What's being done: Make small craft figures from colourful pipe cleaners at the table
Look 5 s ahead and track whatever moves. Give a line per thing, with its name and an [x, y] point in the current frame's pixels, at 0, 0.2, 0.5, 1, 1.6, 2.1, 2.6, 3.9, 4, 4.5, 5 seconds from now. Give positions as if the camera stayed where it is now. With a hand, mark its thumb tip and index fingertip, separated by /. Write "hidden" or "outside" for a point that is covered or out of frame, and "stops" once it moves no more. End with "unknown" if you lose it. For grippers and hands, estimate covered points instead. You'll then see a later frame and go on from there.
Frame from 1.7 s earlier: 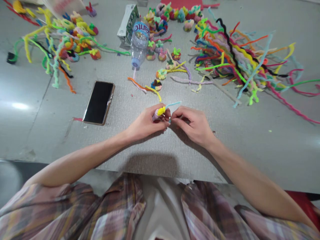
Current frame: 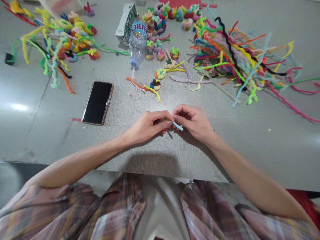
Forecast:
left hand: [173, 122]/[173, 127] [172, 123]/[168, 126] [168, 124]/[165, 125] [164, 124]/[164, 124] [165, 124]/[165, 128] [165, 125]/[166, 124] [165, 124]/[166, 123] [162, 124]/[165, 121] [162, 124]/[165, 122] [164, 124]/[166, 124] [165, 123]/[166, 123]
right hand: [169, 117]/[173, 119] [169, 118]/[173, 121] [168, 121]/[171, 122] [169, 120]/[170, 120] [169, 117]/[173, 126] [167, 124]/[170, 126] [169, 119]/[170, 123] [169, 123]/[167, 124] [169, 122]/[168, 124] [171, 118]/[169, 123] [169, 121]/[170, 124]

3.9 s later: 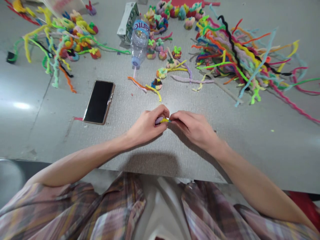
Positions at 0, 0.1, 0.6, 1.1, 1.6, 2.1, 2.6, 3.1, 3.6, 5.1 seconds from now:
left hand: [163, 124]/[167, 121] [163, 124]/[166, 122] [165, 124]/[167, 124] [166, 123]/[167, 123] [167, 122]/[166, 122] [167, 122]/[166, 121] [168, 122]/[167, 119] stops
right hand: [170, 122]/[168, 124] [170, 122]/[170, 123] [172, 118]/[170, 123] [170, 121]/[171, 124] [170, 122]/[171, 124] [169, 123]/[170, 124] [169, 122]/[171, 125] [169, 121]/[171, 124] [169, 121]/[169, 124] [172, 120]/[174, 127]

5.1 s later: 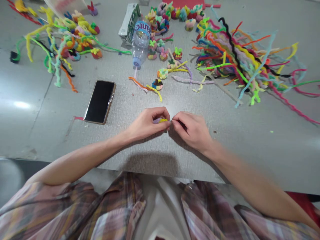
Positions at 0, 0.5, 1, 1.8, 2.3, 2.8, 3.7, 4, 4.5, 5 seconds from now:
lilac, yellow and pink pipe cleaner figure with light blue stem: [162, 121] [164, 116] [162, 120] [159, 119] [160, 118] [157, 117] [157, 113] [163, 112] [164, 111] [168, 113]
left hand: [170, 123]/[167, 124] [171, 120]/[167, 120] [171, 124]/[169, 121] [166, 124]/[164, 123] [166, 123]/[164, 121] [165, 122]/[162, 119] [163, 116]/[161, 115] [168, 124]/[170, 108] [169, 121]/[173, 108] [171, 122]/[173, 109]
right hand: [173, 121]/[175, 127] [176, 117]/[179, 124] [172, 121]/[175, 126] [175, 120]/[176, 126] [175, 120]/[177, 125] [177, 117]/[179, 123] [185, 112]/[187, 118] [189, 108]/[191, 115] [186, 112]/[187, 117] [177, 117]/[175, 120]

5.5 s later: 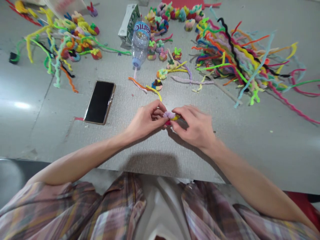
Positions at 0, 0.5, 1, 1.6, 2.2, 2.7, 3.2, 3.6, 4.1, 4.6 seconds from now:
lilac, yellow and pink pipe cleaner figure with light blue stem: [170, 118] [170, 118] [170, 118] [171, 117] [166, 117] [165, 123] [167, 120] [167, 122] [167, 120] [165, 120]
right hand: [173, 120]/[172, 116] [175, 117]/[173, 119] [175, 117]/[172, 119] [171, 119]/[171, 114] [177, 117]/[174, 120] [173, 119]/[172, 122] [170, 120]/[172, 120] [171, 121]/[173, 120] [175, 119]/[175, 119] [171, 124]/[173, 117]

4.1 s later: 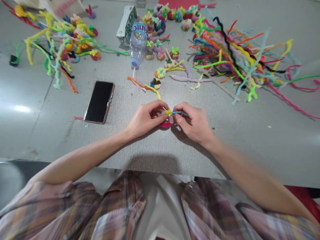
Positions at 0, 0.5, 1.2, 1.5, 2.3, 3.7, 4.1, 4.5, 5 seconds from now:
lilac, yellow and pink pipe cleaner figure with light blue stem: [166, 117] [164, 117] [164, 114] [165, 110] [164, 112] [162, 115] [162, 117] [162, 115] [162, 114]
left hand: [170, 117]/[169, 113] [168, 117]/[168, 111] [167, 121]/[170, 111] [167, 119]/[169, 113] [166, 117]/[171, 106] [164, 118]/[166, 116] [164, 120]/[167, 118] [167, 120]/[168, 118] [169, 116]/[167, 115]
right hand: [174, 116]/[174, 116] [170, 121]/[172, 114] [172, 114]/[176, 110] [174, 113]/[177, 109] [173, 115]/[175, 111] [170, 114]/[171, 120] [168, 116]/[170, 116] [167, 120]/[169, 119] [170, 120]/[166, 120]

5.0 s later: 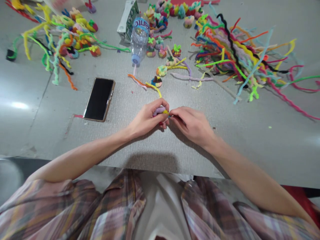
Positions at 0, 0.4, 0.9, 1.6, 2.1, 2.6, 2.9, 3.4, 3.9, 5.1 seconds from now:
lilac, yellow and pink pipe cleaner figure with light blue stem: [162, 113] [163, 115] [162, 118] [162, 116] [158, 114] [153, 107] [157, 110] [166, 114] [166, 114] [167, 119]
left hand: [170, 115]/[168, 113] [173, 114]/[168, 113] [172, 115]/[169, 115] [168, 114]/[165, 112] [170, 118]/[163, 116] [164, 109]/[158, 108] [166, 113]/[160, 111] [170, 119]/[171, 113] [166, 118]/[165, 115] [167, 118]/[170, 118]
right hand: [171, 119]/[167, 118] [171, 119]/[168, 121] [169, 122]/[170, 126] [174, 116]/[171, 118] [175, 116]/[172, 120] [185, 109]/[180, 113] [183, 112]/[179, 112] [175, 116]/[173, 118] [173, 118]/[171, 116] [168, 119]/[174, 125]

